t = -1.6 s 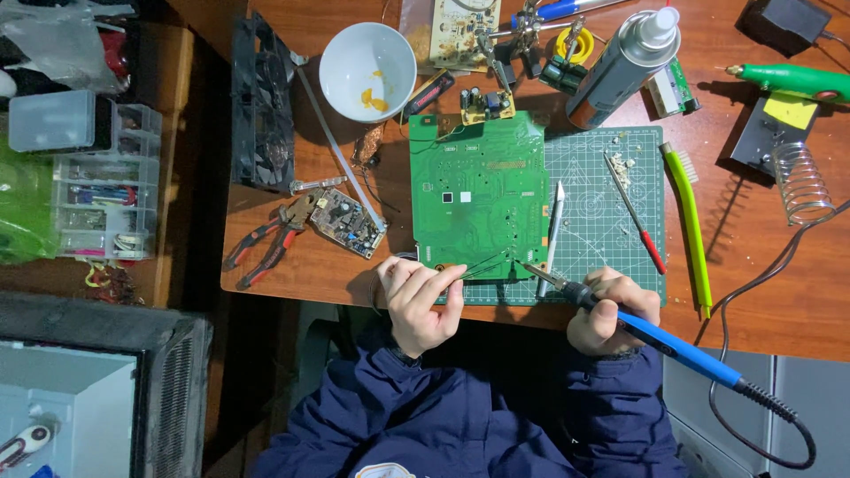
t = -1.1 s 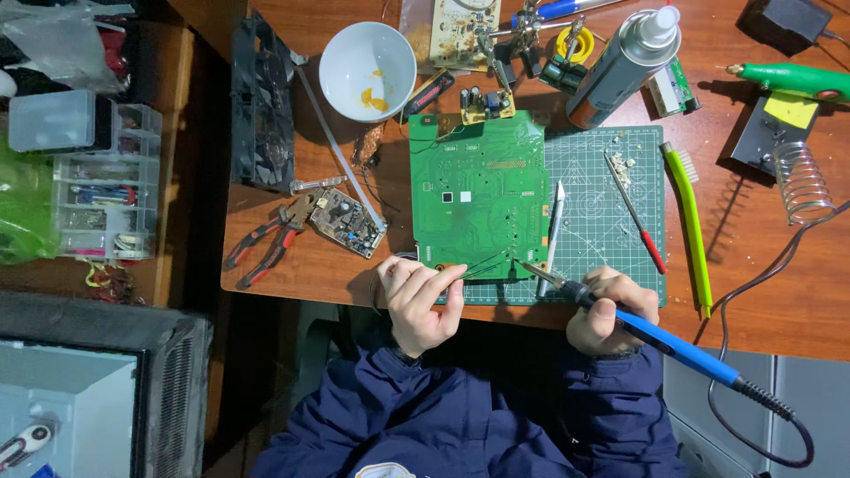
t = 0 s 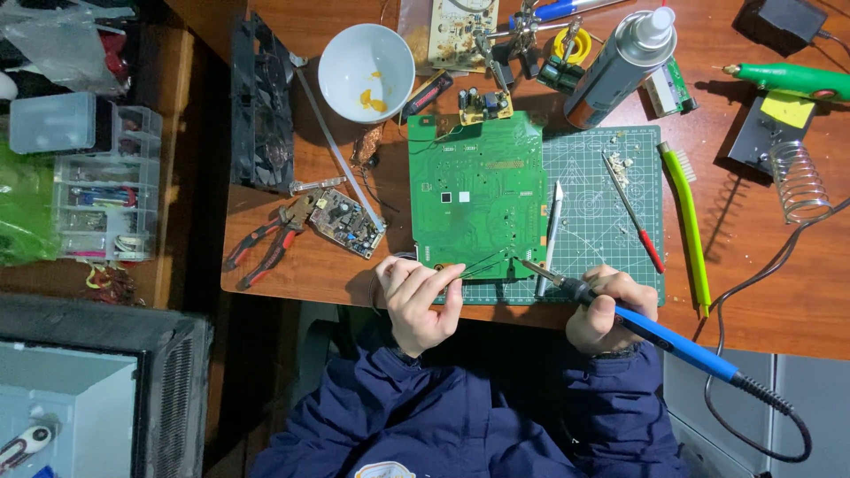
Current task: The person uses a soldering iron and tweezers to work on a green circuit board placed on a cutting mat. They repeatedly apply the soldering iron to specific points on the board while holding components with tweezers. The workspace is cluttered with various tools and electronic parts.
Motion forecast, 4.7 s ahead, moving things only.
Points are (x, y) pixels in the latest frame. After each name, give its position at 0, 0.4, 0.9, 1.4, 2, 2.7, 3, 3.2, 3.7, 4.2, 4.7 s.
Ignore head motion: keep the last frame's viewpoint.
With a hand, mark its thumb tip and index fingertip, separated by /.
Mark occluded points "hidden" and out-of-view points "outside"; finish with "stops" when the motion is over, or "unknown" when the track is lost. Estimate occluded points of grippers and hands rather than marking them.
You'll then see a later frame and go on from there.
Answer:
blue soldering iron: (655, 331) (662, 334) (674, 326) (672, 324) (688, 324) (692, 324) (702, 324) (705, 323) (712, 319) stops
black tweezers: (475, 266) (474, 264) (466, 265) (471, 265) (474, 254) (524, 259) (542, 252) (545, 255) (578, 291) (577, 274) (576, 261)
left hand: (458, 276)/(467, 265) (455, 277)/(463, 266) (447, 281)/(453, 266) (454, 277)/(461, 265) (461, 278)/(475, 273) (518, 277)/(524, 274) (530, 272)/(538, 267) (541, 278)/(552, 271) (574, 304)/(581, 302) (568, 289)/(572, 282) (569, 270)/(572, 261)
right hand: (610, 302)/(604, 299) (614, 302)/(609, 298) (638, 297)/(628, 294) (638, 296)/(628, 289) (682, 314)/(674, 290) (690, 315)/(680, 289) (706, 317)/(692, 291) (708, 313)/(694, 289) (716, 310)/(700, 286) stops

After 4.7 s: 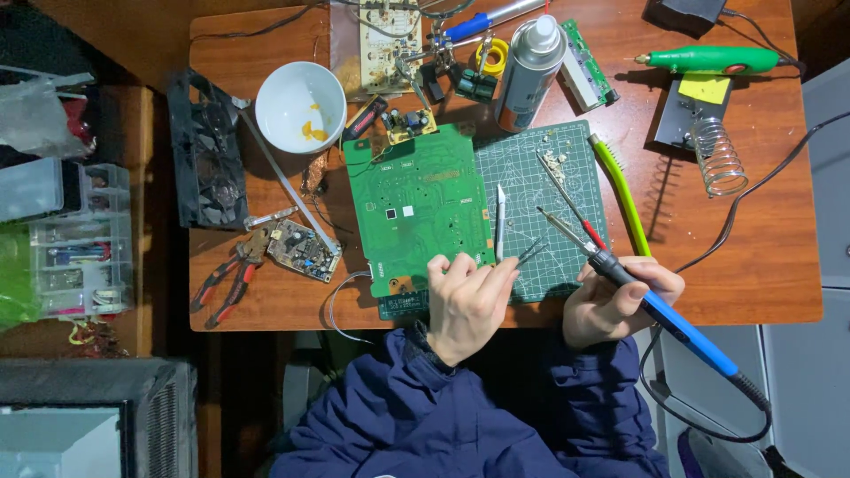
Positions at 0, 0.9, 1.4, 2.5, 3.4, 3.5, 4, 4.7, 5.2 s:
blue soldering iron: (651, 301) (650, 301) (648, 298) (647, 298) (647, 297) (646, 295) (644, 295) (643, 294) (602, 288)
black tweezers: (519, 260) (507, 252) (495, 254) (522, 255) (489, 265) (500, 260) (502, 257) (445, 270) (415, 258)
left hand: (514, 270)/(516, 261) (506, 259)/(505, 251) (489, 258)/(491, 252) (518, 260)/(519, 253) (485, 266)/(490, 259) (493, 267)/(495, 260) (496, 264)/(497, 257) (443, 273)/(446, 265) (407, 265)/(408, 257)
right hand: (650, 288)/(636, 269) (648, 289)/(634, 270) (646, 282)/(630, 267) (643, 283)/(630, 267) (646, 283)/(632, 267) (644, 284)/(630, 267) (641, 282)/(629, 266) (640, 280)/(628, 265) (585, 273)/(570, 243)

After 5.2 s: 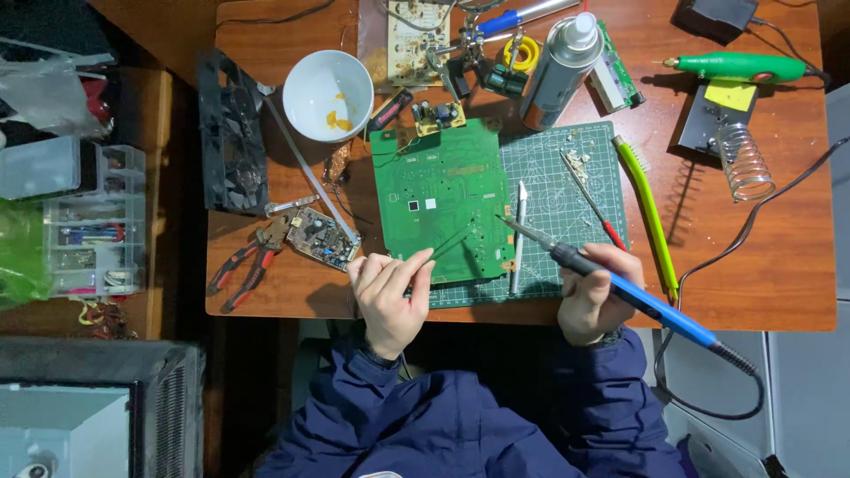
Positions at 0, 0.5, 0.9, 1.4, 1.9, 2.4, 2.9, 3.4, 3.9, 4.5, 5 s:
blue soldering iron: (624, 289) (605, 272) (620, 288) (624, 291) (616, 286) (613, 284) (612, 283) (611, 283) (602, 279) stops
right hand: (609, 274)/(592, 244) (574, 255)/(583, 239) (579, 264)/(579, 254) (575, 266)/(581, 258) (566, 264)/(574, 260) (562, 263)/(570, 259) (562, 261)/(570, 259) (559, 257)/(566, 257) (549, 254)/(563, 251) stops

